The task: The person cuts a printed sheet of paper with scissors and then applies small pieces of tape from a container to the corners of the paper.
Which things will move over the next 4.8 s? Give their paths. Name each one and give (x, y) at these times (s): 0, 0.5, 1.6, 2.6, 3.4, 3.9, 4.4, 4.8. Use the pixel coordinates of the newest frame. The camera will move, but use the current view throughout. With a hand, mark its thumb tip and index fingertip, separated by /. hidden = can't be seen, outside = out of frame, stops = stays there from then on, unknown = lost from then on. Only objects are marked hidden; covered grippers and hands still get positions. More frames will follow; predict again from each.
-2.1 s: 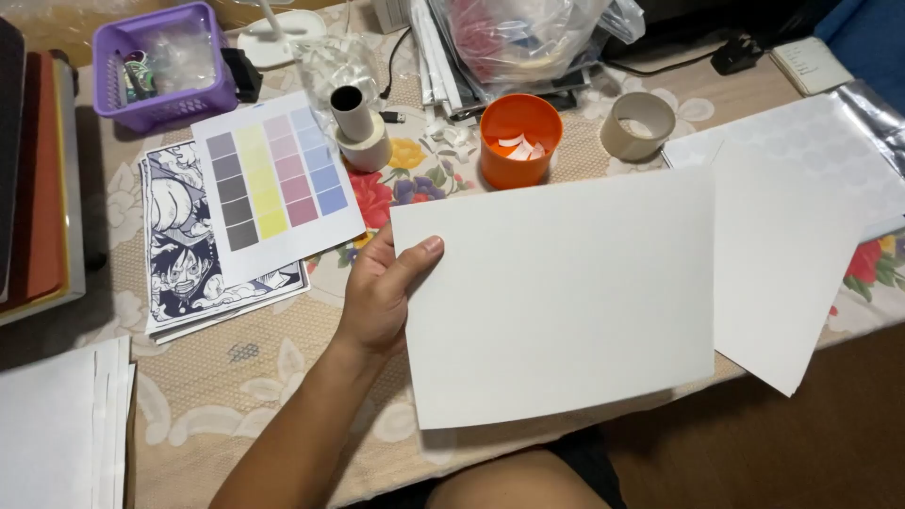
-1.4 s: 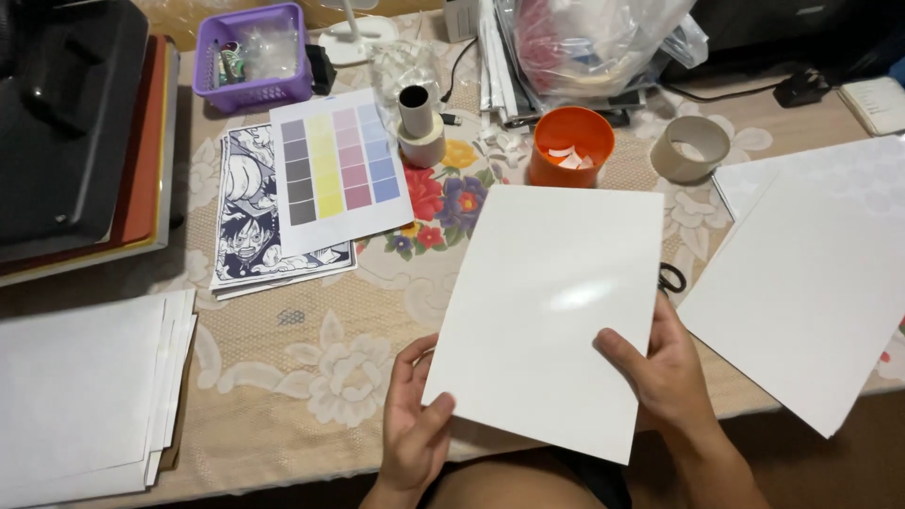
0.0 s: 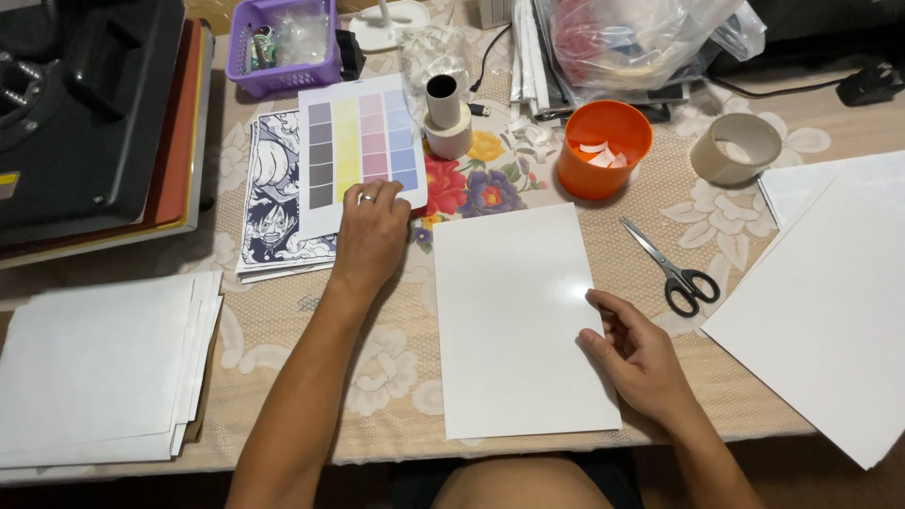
printed color chart paper: (361, 153) (355, 216) (526, 308) (536, 330) (538, 320) (526, 308) (514, 318) (517, 317)
left hand: (394, 214)/(399, 213) (319, 194)/(336, 168) (544, 188)/(551, 188) (563, 216)/(566, 202) (538, 201)/(548, 171) (443, 218)/(443, 188) (436, 220)/(436, 203) (432, 223)/(432, 208)
right hand: (587, 337)/(590, 297) (599, 333)/(591, 307) (601, 327)/(598, 325) (594, 341)/(610, 297) (591, 307)/(595, 274) (588, 292)/(609, 244) (577, 296)/(598, 241) (580, 295)/(599, 243)

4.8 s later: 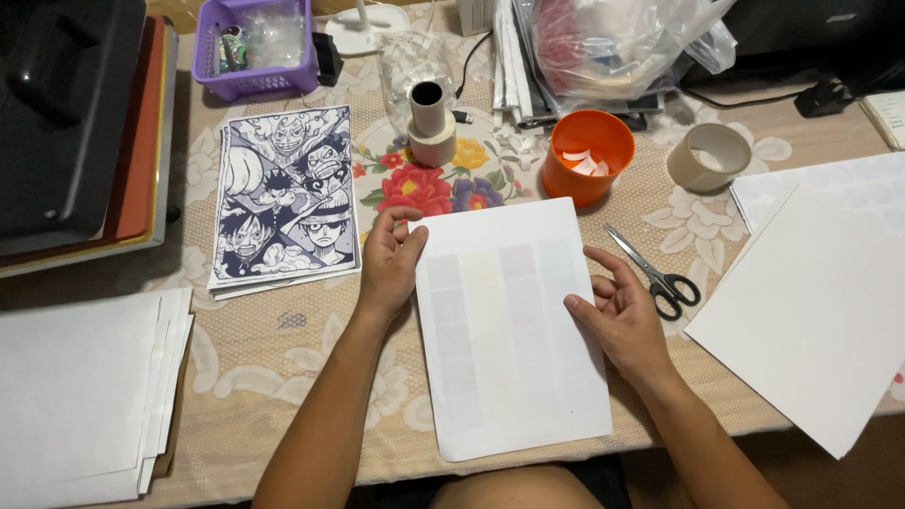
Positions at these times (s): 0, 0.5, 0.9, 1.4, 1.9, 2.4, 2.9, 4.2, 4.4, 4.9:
printed color chart paper: (511, 328) (510, 322) (508, 309) (508, 307) (507, 313) stops
small white tape strip: hidden hidden hidden hidden hidden hidden hidden (577, 121) (515, 204) (498, 259)
left hand: (418, 233)/(417, 218) (418, 221)/(419, 206) (420, 216)/(422, 202) (430, 212)/(433, 199) (423, 218)/(422, 205) (427, 228)/(424, 214) (425, 229)/(424, 217) (436, 228)/(429, 217) (474, 234)/(473, 221) (487, 262)/(494, 263)
right hand: (570, 302)/(586, 250) (576, 301)/(589, 245) (569, 293)/(584, 237) (567, 290)/(582, 236) (586, 256)/(594, 224) (583, 165)/(578, 160) (582, 152)/(587, 157) (578, 126)/(585, 101) (533, 196)/(544, 171) (513, 255)/(518, 240)

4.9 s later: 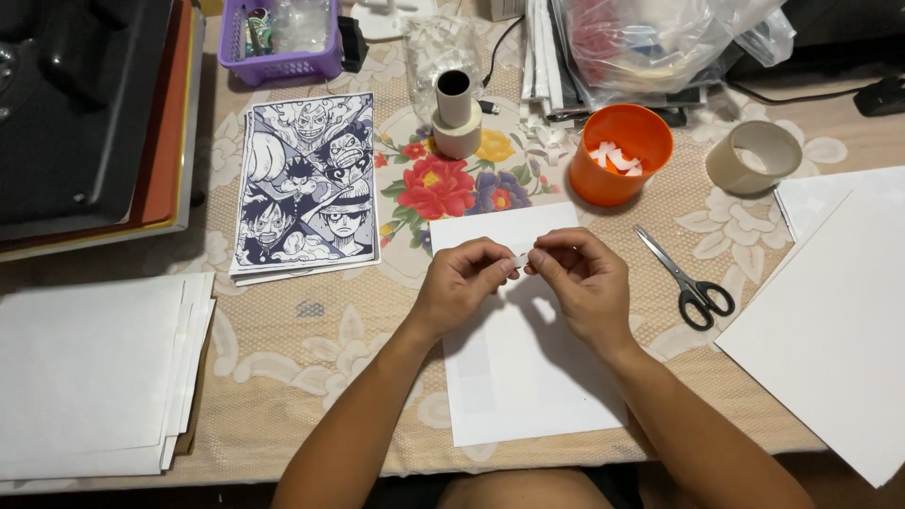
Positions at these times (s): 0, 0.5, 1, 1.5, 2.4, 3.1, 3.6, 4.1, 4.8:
small white tape strip: (520, 262) (527, 260) (532, 278) (525, 277) (520, 279) (573, 231) (599, 210) (626, 193) (615, 197)
left hand: (509, 264)/(516, 265) (507, 263)/(513, 268) (526, 281)/(530, 277) (519, 276)/(520, 277) (513, 278)/(517, 280) (504, 252)/(504, 254) (520, 124)/(525, 125) (515, 280)/(498, 219) (518, 282)/(502, 201)
right hand: (536, 258)/(542, 242) (542, 263)/(564, 235) (528, 291)/(558, 226) (534, 274)/(530, 267) (533, 273)/(526, 270) (589, 225)/(578, 223) (616, 200)/(587, 215) (639, 187)/(595, 208) (629, 191)/(587, 207)

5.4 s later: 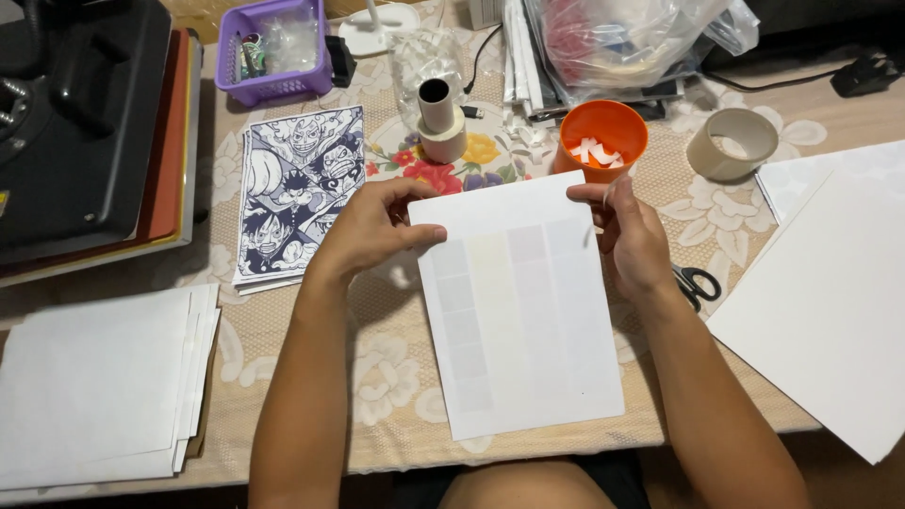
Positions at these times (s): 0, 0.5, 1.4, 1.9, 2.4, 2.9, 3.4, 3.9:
small white tape strip: (619, 175) (591, 203) (595, 204) (598, 201) (611, 194) (615, 184) (628, 183) (631, 185)
left hand: (442, 237)/(441, 196) (430, 237)/(413, 198) (435, 231)/(407, 200) (421, 223)/(409, 201) (421, 219)/(410, 196) (424, 216)/(414, 193) (429, 218)/(413, 189) (433, 218)/(414, 189)
right hand: (630, 181)/(577, 192) (609, 198)/(573, 185) (622, 189)/(587, 180) (620, 187)/(570, 195) (630, 175)/(584, 181) (638, 168)/(587, 169) (646, 166)/(587, 172) (652, 168)/(596, 171)

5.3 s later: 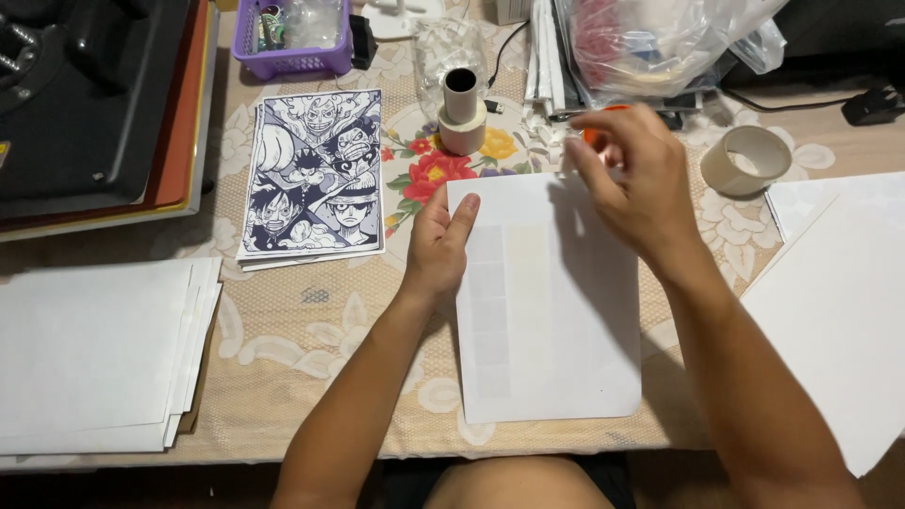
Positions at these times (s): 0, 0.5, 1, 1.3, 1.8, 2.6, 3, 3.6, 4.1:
printed color chart paper: (549, 297) (543, 297) (544, 299) (544, 298) (545, 300) (540, 295) (524, 306) stops
small white tape strip: (570, 144) (485, 171) (487, 177) (488, 176) (486, 184) hidden hidden hidden hidden
left hand: (471, 194)/(481, 182) (467, 196)/(479, 179) (464, 198)/(475, 175) (464, 198)/(474, 175) (466, 200)/(476, 176) (464, 197)/(471, 203) (452, 207)/(441, 219) (442, 213)/(440, 211) (443, 216)/(440, 212)
right hand: (569, 143)/(574, 124) (485, 164)/(481, 165) (491, 168)/(487, 175) (490, 167)/(486, 174) (489, 179)/(481, 168) (482, 172)/(479, 145) (631, 112)/(620, 105) (637, 151)/(635, 160) (637, 148)/(631, 158)

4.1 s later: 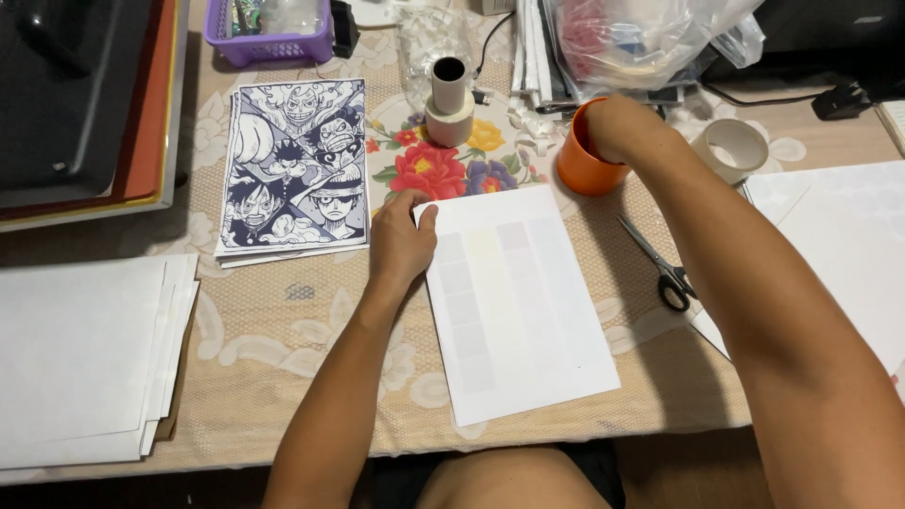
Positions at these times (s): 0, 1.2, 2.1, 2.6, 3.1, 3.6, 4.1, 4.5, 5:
small white tape strip: hidden (527, 187) (505, 251) (510, 249) (507, 248) (548, 205) (573, 184) (602, 164) (582, 177)
left hand: (431, 209)/(429, 205) (475, 211)/(471, 201) (499, 249)/(503, 252) (503, 253)/(511, 250) (503, 248)/(507, 247) (486, 225)/(488, 228) (527, 110)/(521, 126) (524, 240)/(502, 204) (525, 256)/(509, 197)
right hand: (621, 141)/(615, 151) (540, 199)/(538, 176) (526, 235)/(513, 237) (526, 236)/(515, 243) (506, 254)/(510, 243) (569, 196)/(557, 203) (590, 179)/(569, 201) (606, 169)/(575, 193) (594, 175)/(568, 198)

